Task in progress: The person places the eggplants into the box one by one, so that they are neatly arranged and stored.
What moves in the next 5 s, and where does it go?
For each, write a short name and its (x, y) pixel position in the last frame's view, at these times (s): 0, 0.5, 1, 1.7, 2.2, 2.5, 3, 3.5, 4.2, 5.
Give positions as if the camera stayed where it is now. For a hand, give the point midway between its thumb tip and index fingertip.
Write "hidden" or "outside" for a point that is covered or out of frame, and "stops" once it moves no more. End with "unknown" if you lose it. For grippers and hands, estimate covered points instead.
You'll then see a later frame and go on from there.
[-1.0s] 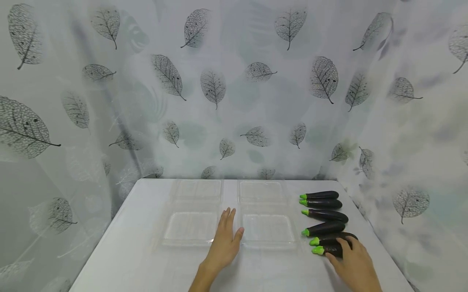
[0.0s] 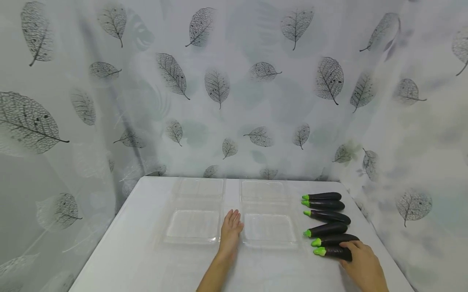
dark purple eggplant with green stem: (339, 253) (339, 254) (339, 251) (336, 241) (328, 230) (320, 223) (309, 218) (296, 212) (279, 210) (272, 212)
right hand: (343, 255) (344, 257) (344, 256) (342, 244) (332, 233) (325, 227) (313, 219) (300, 213) (283, 210) (275, 211)

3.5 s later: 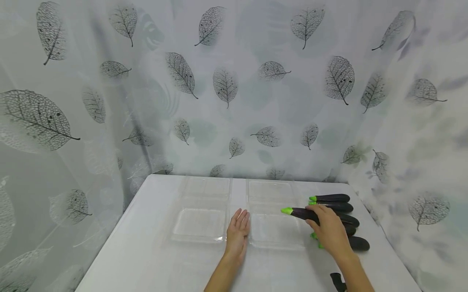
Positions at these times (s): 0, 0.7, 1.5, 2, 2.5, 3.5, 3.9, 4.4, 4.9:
dark purple eggplant with green stem: (305, 214) (288, 211) (280, 213) (279, 213) (279, 215) stops
right hand: (309, 215) (290, 211) (282, 212) (281, 213) (281, 215) (292, 213) (307, 217) (330, 228) (343, 239)

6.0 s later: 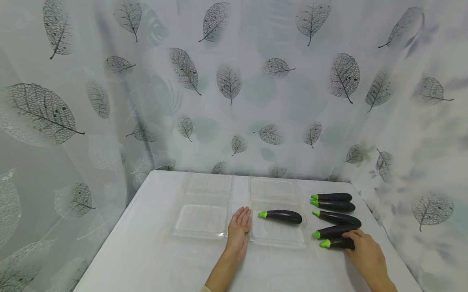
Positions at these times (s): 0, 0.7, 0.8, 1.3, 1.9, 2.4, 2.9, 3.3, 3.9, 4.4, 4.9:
dark purple eggplant with green stem: (345, 243) (345, 241) (344, 239) (344, 236) (337, 229) (321, 224) (304, 219) (293, 217) (286, 220) (282, 223) (281, 225)
right hand: (348, 244) (347, 243) (346, 241) (347, 238) (339, 231) (323, 224) (307, 220) (297, 219) (287, 220) (284, 222) (285, 224)

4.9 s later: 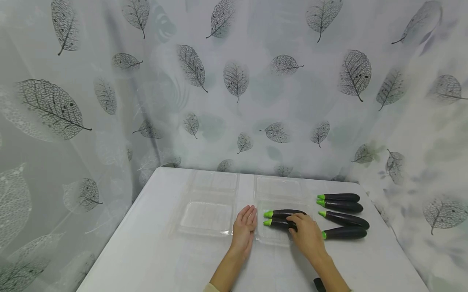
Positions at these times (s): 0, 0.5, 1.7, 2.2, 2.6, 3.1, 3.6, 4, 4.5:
right hand: (291, 224) (292, 223) (328, 223) (339, 228) (343, 231) (345, 235) (347, 238) (348, 237) (346, 231)

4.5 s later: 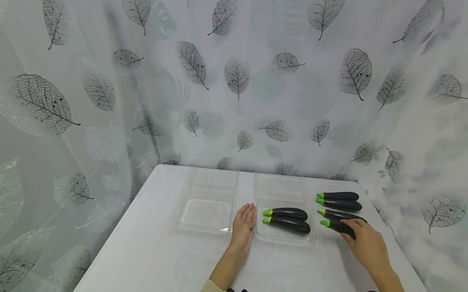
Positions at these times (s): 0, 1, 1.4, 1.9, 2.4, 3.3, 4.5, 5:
dark purple eggplant with green stem: (343, 228) (331, 223) (325, 221) (317, 219) (304, 218) (292, 224) (287, 229) (288, 233)
right hand: (344, 229) (332, 223) (325, 221) (318, 220) (305, 219) (293, 224) (290, 230) (290, 228)

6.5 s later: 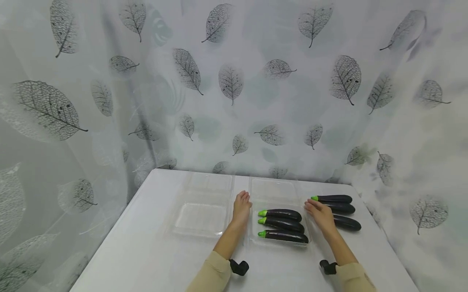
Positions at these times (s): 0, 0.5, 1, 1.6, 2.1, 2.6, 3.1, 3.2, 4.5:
clear plastic clamshell box: (276, 213) (276, 213) (278, 210) (278, 206) (280, 213) (281, 219) (281, 221) stops
left hand: (250, 198) (251, 196) (251, 195) (251, 194) (251, 194) (251, 195) (251, 196) (251, 196) (247, 212)
right hand: (310, 202) (307, 201) (306, 200) (307, 200) (306, 202) (307, 204) (309, 205) (309, 205) (315, 220)

